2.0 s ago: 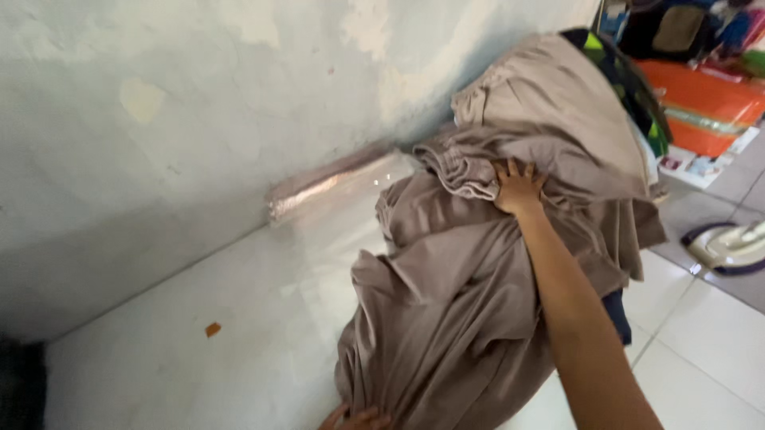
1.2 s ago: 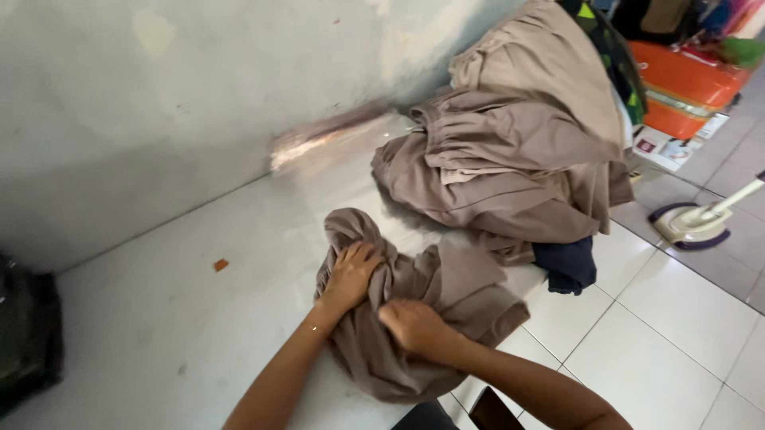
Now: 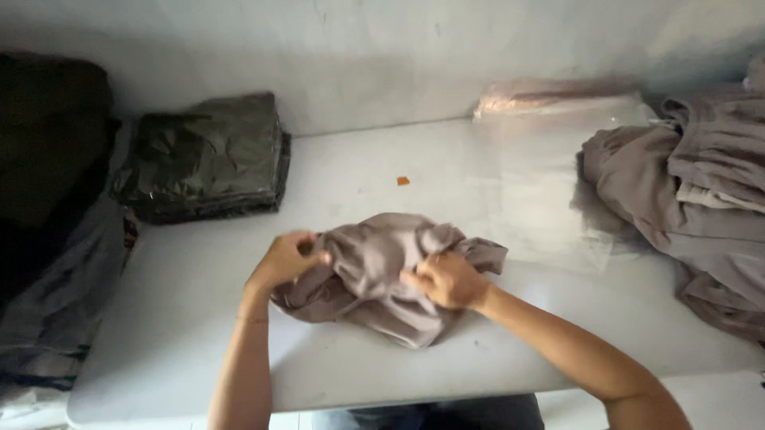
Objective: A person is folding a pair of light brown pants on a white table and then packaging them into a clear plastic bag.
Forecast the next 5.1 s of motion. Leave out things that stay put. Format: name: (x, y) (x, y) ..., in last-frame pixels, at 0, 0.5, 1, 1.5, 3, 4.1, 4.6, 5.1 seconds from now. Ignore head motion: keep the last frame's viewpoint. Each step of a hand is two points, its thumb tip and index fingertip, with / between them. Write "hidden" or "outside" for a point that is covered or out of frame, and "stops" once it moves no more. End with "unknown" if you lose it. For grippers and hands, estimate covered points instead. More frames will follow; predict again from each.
light brown pants: (385, 277) (387, 305) (377, 314) (406, 339) (406, 323) (405, 304) (389, 271) (377, 270)
left hand: (332, 266)/(322, 258) (335, 258)/(314, 247) (259, 279)/(259, 283) (366, 270)/(349, 280) (221, 261)/(235, 250) (274, 269)/(285, 267) (285, 255)/(279, 248) (286, 257)/(279, 252)
right hand: (411, 288)/(417, 288) (471, 377)/(457, 360) (484, 303)/(481, 295) (505, 315)/(500, 301) (594, 291)/(585, 291) (545, 308)/(525, 295) (468, 271)/(495, 241) (371, 251)/(378, 242)

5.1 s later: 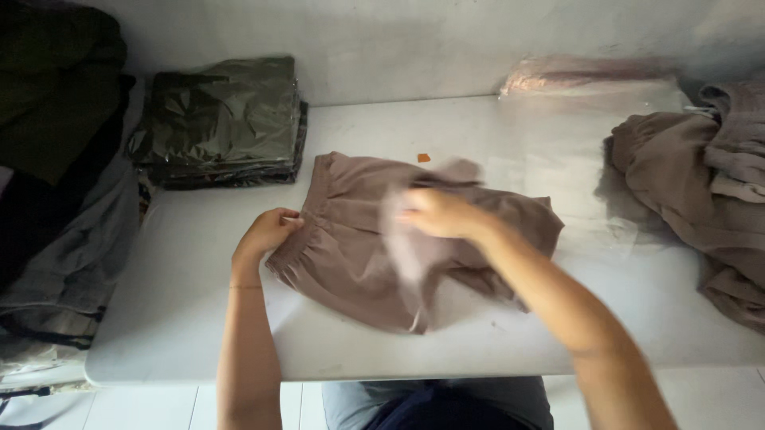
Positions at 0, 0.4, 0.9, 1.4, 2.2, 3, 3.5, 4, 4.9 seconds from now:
light brown pants: (400, 245) (397, 237) (403, 249) (413, 261) (405, 242) (414, 241) (419, 250) (421, 257) (416, 262)
left hand: (307, 228)/(299, 224) (310, 218)/(292, 235) (303, 254)/(282, 265) (324, 216)/(299, 218) (298, 211)/(281, 216) (273, 256)/(266, 246) (284, 290)/(275, 293) (280, 293)/(286, 295) (479, 338)/(490, 336)
right hand: (400, 225)/(406, 217) (448, 281)/(456, 264) (537, 290)/(533, 285) (551, 233)/(561, 241) (543, 224)/(551, 212) (571, 222)/(572, 224) (575, 296)/(596, 298) (560, 305)/(591, 305) (552, 247)/(563, 238)

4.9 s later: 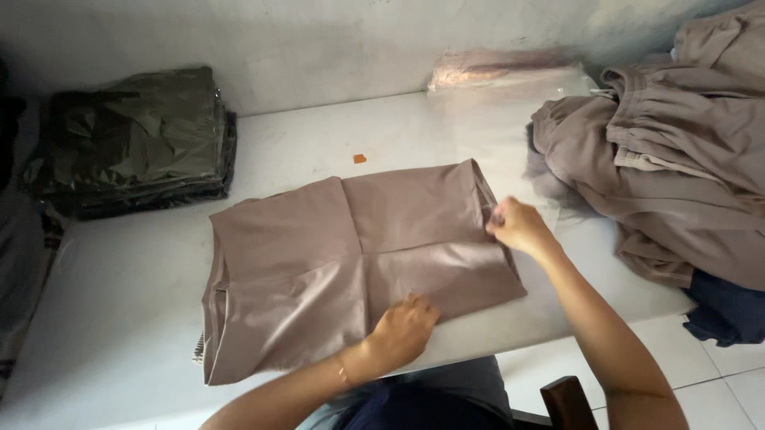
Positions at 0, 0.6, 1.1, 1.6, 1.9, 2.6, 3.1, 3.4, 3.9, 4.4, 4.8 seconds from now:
light brown pants: (359, 263) (361, 260) (362, 261) (362, 265) (364, 266) (364, 260) (369, 261) (372, 263) (362, 263) (375, 266) (375, 266)
left hand: (424, 329)/(434, 325) (517, 318)/(517, 322) (485, 299)/(482, 296) (435, 239)/(427, 209) (428, 220)/(416, 201) (360, 182)/(353, 174) (229, 227)/(217, 223) (229, 226)/(223, 228) (214, 221)/(228, 216) (238, 223)/(211, 220) (230, 226)/(208, 217)
right hand: (486, 232)/(495, 222) (471, 156)/(474, 165) (455, 172)/(472, 156) (411, 206)/(423, 196) (457, 201)/(473, 180) (434, 231)/(437, 207) (362, 298)/(352, 279) (254, 266)/(258, 254) (303, 207)/(311, 211) (469, 178)/(479, 176) (468, 174)/(478, 174)

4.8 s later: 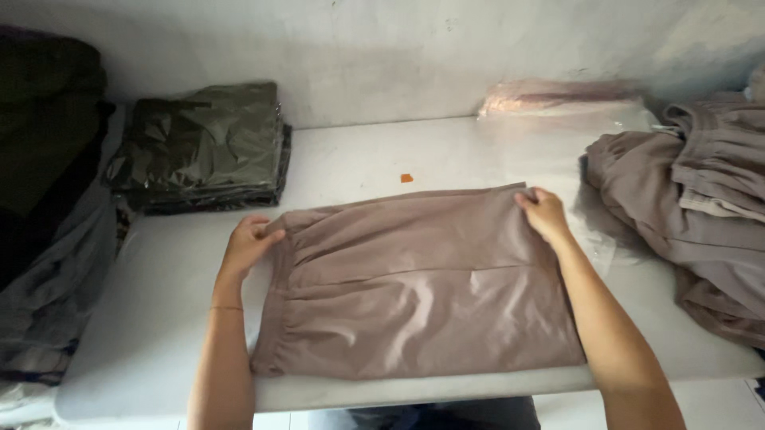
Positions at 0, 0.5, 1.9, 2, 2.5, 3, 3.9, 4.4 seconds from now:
light brown pants: (416, 287) (418, 278) (413, 270) stops
left hand: (283, 236)/(263, 225) (285, 228)/(265, 219) (291, 247)/(278, 258) (299, 264)/(284, 276) (278, 267)/(287, 271) (303, 281)/(290, 271) (317, 348)/(319, 343) (298, 359)/(316, 347)
right hand: (517, 202)/(526, 203) (519, 194)/(531, 195) (521, 226)/(541, 221) (528, 245)/(545, 241) (518, 266)/(538, 261) (558, 336)/(579, 322) (585, 302)/(580, 302) (572, 340)/(566, 329)

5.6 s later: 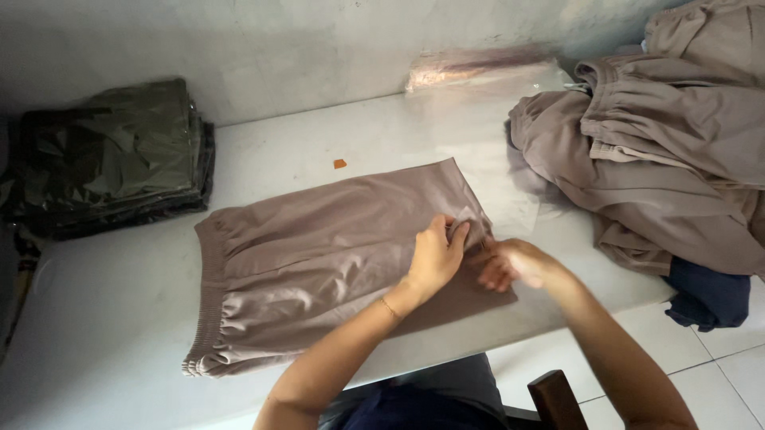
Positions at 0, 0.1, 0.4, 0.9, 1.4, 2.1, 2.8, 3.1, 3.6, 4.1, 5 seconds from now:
left hand: (466, 233)/(456, 234) (481, 248)/(472, 245) (507, 295)/(503, 291) (506, 314)/(505, 301) (310, 238)/(301, 220) (230, 224)/(222, 229) (213, 233)/(191, 228) (212, 232)/(199, 235) (217, 233)/(193, 223) (329, 357)/(325, 311) (229, 371)/(231, 368)
right hand: (486, 243)/(479, 267) (490, 215)/(464, 245) (460, 190)/(459, 199) (451, 180)/(459, 174) (420, 193)/(425, 173) (442, 169)/(446, 163) (446, 175)/(452, 154) (440, 176)/(450, 157) (442, 176)/(455, 159) (416, 267)/(412, 234) (496, 313)/(490, 306)

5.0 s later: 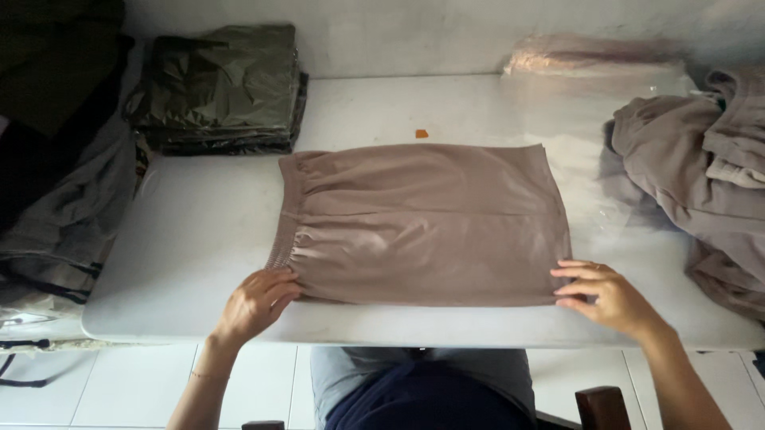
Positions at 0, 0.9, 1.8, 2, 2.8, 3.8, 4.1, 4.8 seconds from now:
left hand: (297, 300)/(299, 297) (304, 294)/(301, 292) (288, 301)/(294, 288) (285, 303)/(291, 304) (369, 255)/(350, 221) (316, 161)/(312, 163) (304, 162)/(298, 163) (302, 161)/(289, 158)
right hand: (561, 313)/(555, 304) (575, 312)/(572, 308) (573, 298)/(564, 285) (582, 309)/(568, 310) (519, 237)/(548, 212) (530, 156)/(529, 158) (539, 156)/(541, 157) (526, 161)/(531, 153)

